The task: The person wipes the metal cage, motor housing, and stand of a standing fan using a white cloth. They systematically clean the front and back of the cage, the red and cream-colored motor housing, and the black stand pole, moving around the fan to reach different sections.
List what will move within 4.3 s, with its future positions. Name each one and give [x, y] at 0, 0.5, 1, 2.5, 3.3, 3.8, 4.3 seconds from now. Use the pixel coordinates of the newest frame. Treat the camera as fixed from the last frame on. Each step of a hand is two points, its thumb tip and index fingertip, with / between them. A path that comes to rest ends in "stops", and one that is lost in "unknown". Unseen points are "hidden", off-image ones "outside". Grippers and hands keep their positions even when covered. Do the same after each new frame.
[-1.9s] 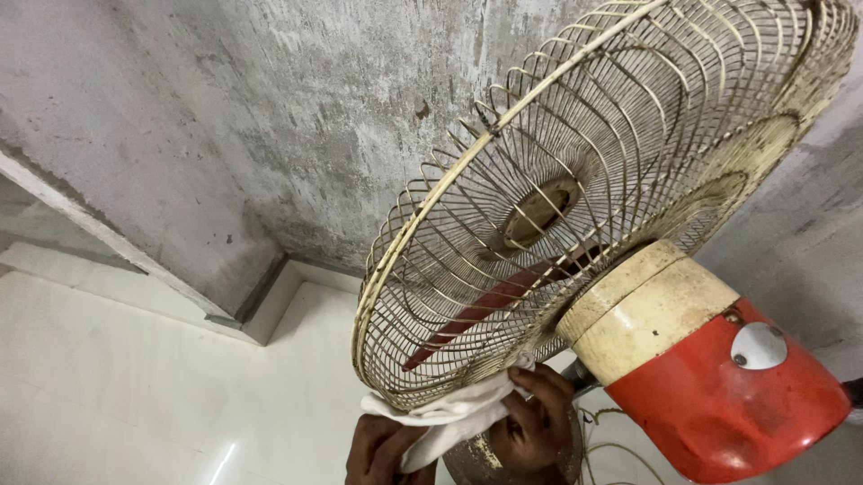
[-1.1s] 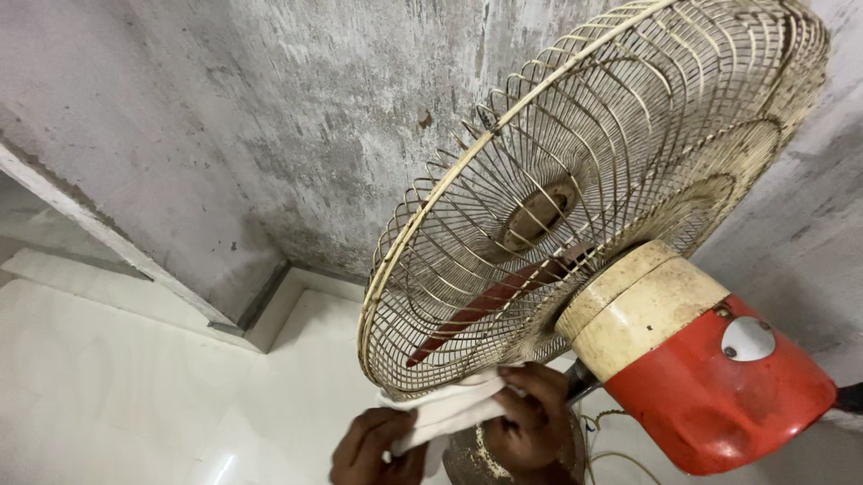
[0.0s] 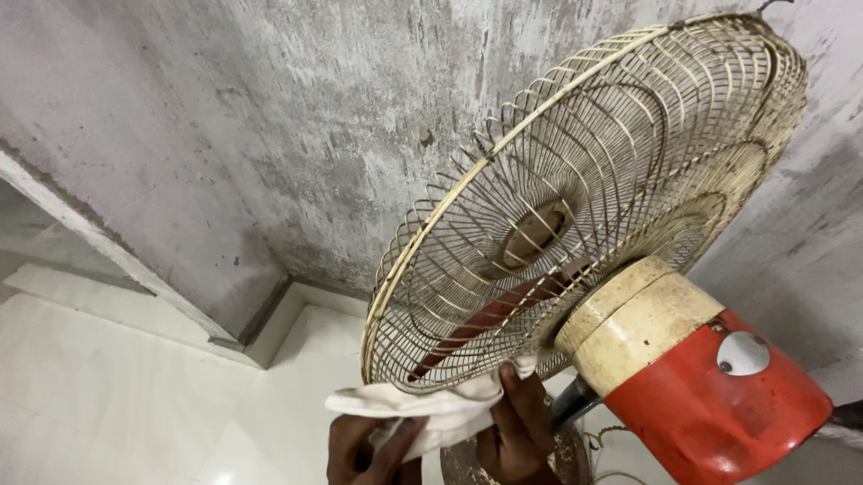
white cloth: [438, 410] [499, 435] [670, 344] [693, 313] [685, 304] [687, 297] [690, 297]
left hand: [413, 423]/[406, 402] [508, 448]/[499, 412] [644, 430]/[642, 366] [710, 385]/[723, 346] [689, 380]/[695, 321] [745, 392]/[722, 300] [739, 390]/[719, 304]
right hand: [506, 409]/[499, 382] [525, 454]/[537, 436] [735, 357]/[703, 305] [738, 313]/[709, 272] [704, 290]/[681, 254] [735, 302]/[677, 264] [772, 318]/[711, 289]

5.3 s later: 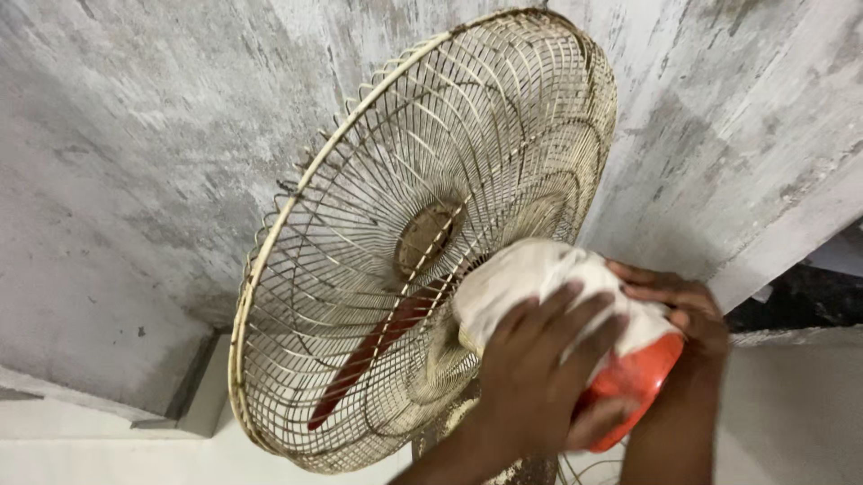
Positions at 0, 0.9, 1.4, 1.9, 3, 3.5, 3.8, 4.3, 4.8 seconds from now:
white cloth: [553, 286] [601, 373] [595, 339] [553, 295] [496, 352] [603, 294] [641, 343] [511, 416] [406, 419]
left hand: [623, 397]/[604, 328] [665, 476]/[685, 441] [578, 407]/[590, 349] [579, 359]/[558, 285] [581, 445]/[535, 370] [660, 409]/[622, 302] [667, 440]/[657, 371] [474, 453]/[474, 415] [423, 466]/[397, 423]
right hand: [661, 323]/[620, 308] [638, 407]/[635, 389] [644, 395]/[634, 375] [613, 292]/[584, 282] [541, 417]/[497, 376] [678, 315]/[649, 304] [704, 367]/[699, 349] [524, 436]/[525, 424] [429, 406]/[432, 401]

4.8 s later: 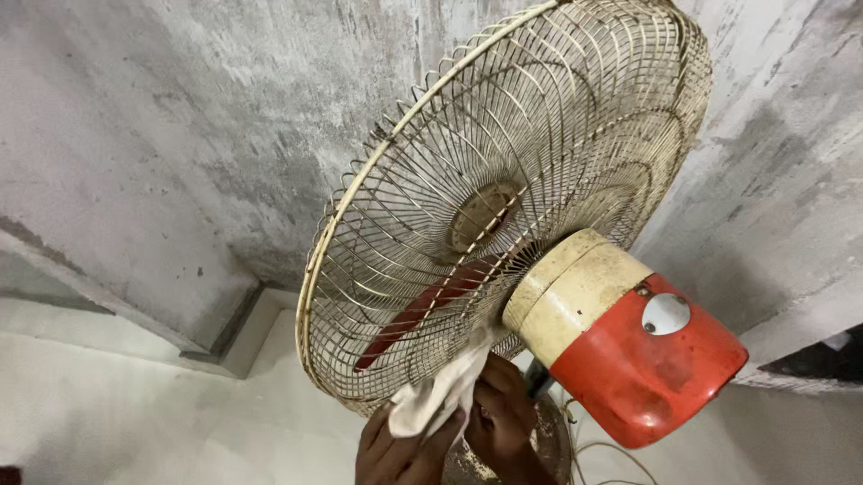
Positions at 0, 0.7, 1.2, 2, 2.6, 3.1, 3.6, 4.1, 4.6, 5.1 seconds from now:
white cloth: [442, 391] [479, 426] [473, 455] outside [415, 346] [425, 359] [443, 351] [468, 355] [442, 376] [422, 386]
left hand: [455, 439]/[434, 393] [435, 452]/[446, 427] outside/[434, 453] outside/[394, 475] [380, 340]/[378, 330] [407, 376]/[407, 359] [417, 364]/[419, 353] [451, 396]/[465, 365] [432, 399]/[431, 391] [412, 405]/[409, 408]
right hand: [465, 383]/[470, 378] [528, 426]/[522, 422] [530, 434]/[512, 412] [435, 484]/[441, 461] [454, 325]/[461, 306] [454, 367]/[464, 344] [464, 348]/[486, 331] [481, 355]/[496, 336] [470, 375]/[478, 361] [426, 391]/[437, 383]

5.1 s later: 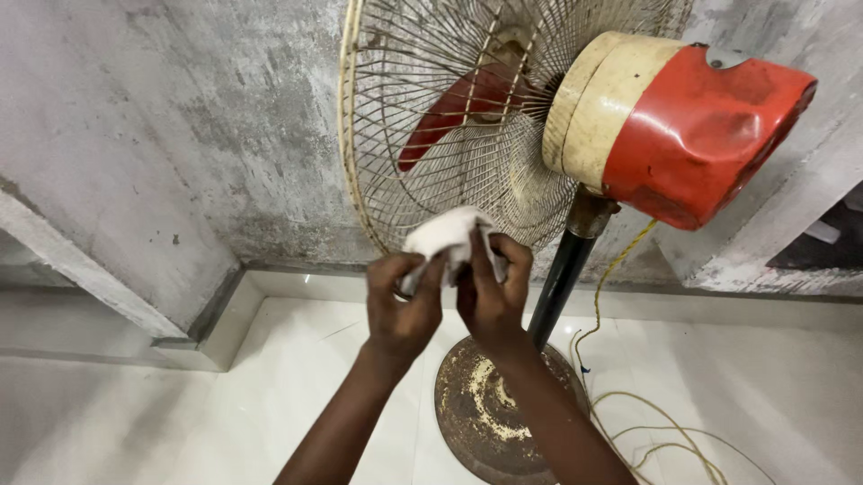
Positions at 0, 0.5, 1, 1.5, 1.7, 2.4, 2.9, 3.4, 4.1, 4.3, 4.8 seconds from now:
white cloth: [452, 240] [428, 247] [518, 233] [458, 217] [509, 195] [438, 267] [512, 278] [473, 304] [473, 292] [475, 294] [448, 293]
left hand: [442, 263]/[441, 258] [406, 269]/[402, 255] [516, 280]/[519, 257] [447, 253]/[448, 239] [489, 245]/[499, 218] [423, 298]/[423, 288] [509, 302]/[505, 287] [460, 336]/[452, 313] [464, 305]/[463, 288] [454, 300]/[451, 281] [428, 297]/[424, 287]
right hand: [454, 257]/[470, 227] [446, 267]/[451, 238] [528, 235]/[532, 212] [474, 223]/[493, 189] [516, 197]/[535, 159] [448, 276]/[464, 253] [529, 288]/[541, 267] [490, 310]/[496, 290] [504, 306]/[499, 291] [502, 308]/[500, 293] [477, 310]/[477, 298]

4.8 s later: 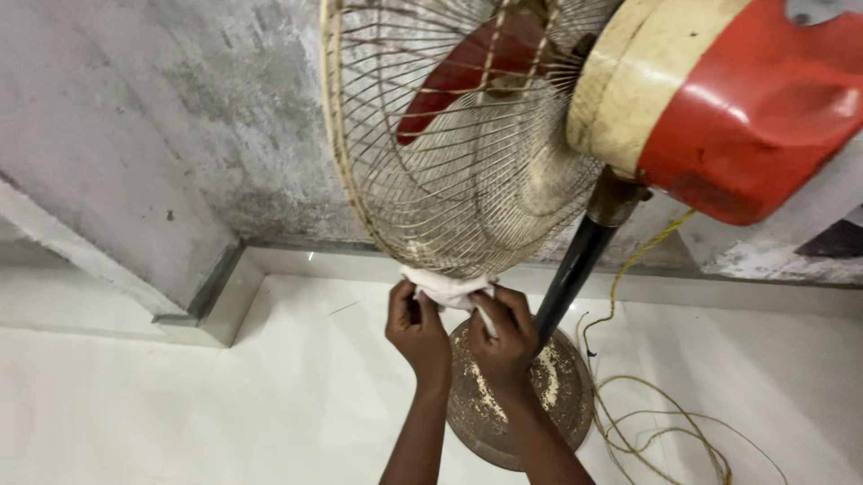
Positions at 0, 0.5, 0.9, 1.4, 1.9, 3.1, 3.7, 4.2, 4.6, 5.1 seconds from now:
white cloth: [448, 287] [510, 266] [461, 213] [562, 206] [611, 246] [575, 282] [564, 292] [562, 289] [553, 310] [551, 311]
left hand: [425, 290]/[421, 279] [495, 316]/[487, 295] [444, 227]/[423, 196] [534, 244]/[537, 217] [603, 272]/[585, 225] [567, 289]/[558, 256] [559, 296]/[550, 266] [561, 299]/[547, 266] [538, 307]/[535, 279] [547, 323]/[539, 289]
right hand: [479, 305]/[480, 294] [537, 262]/[547, 239] [501, 203]/[512, 174] [549, 213]/[569, 196] [617, 256]/[644, 232] [583, 293]/[591, 271] [574, 300]/[582, 285] [575, 304]/[583, 280] [583, 306]/[581, 293] [570, 306]/[566, 292]

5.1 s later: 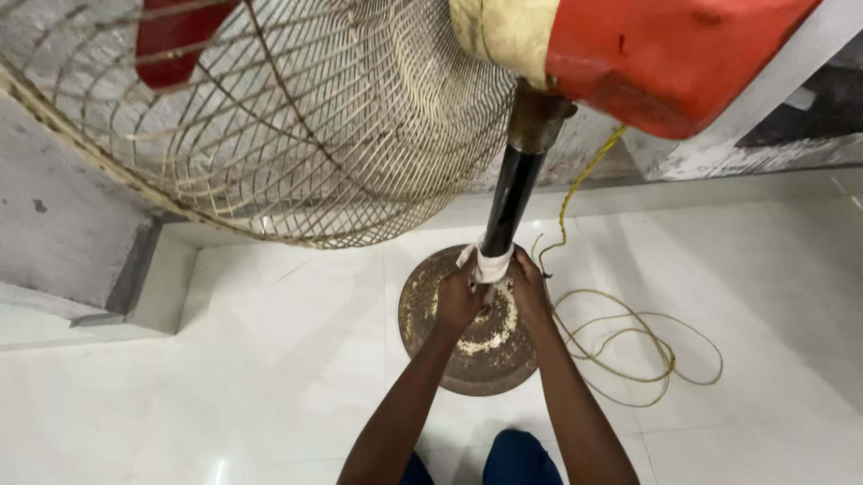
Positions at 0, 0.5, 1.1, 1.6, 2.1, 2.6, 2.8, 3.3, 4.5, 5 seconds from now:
white cloth: [491, 265] [487, 278] [492, 240] [480, 283] [476, 303] [480, 289] [488, 270] [509, 192] [476, 303] [484, 283]
left hand: [488, 279]/[474, 244] [478, 289]/[473, 261] [483, 253]/[470, 219] [469, 287]/[468, 262] [470, 304]/[471, 284] [471, 293]/[471, 267] [479, 273]/[479, 245] [495, 203]/[487, 169] [475, 317]/[462, 287] [484, 292]/[470, 264]
right hand: [511, 256]/[505, 241] [502, 271]/[506, 253] [512, 248]/[509, 231] [487, 280]/[490, 268] [468, 289]/[472, 267] [486, 288]/[489, 271] [501, 274]/[503, 252] [526, 190]/[526, 166] [472, 288]/[476, 271] [495, 285]/[495, 274]

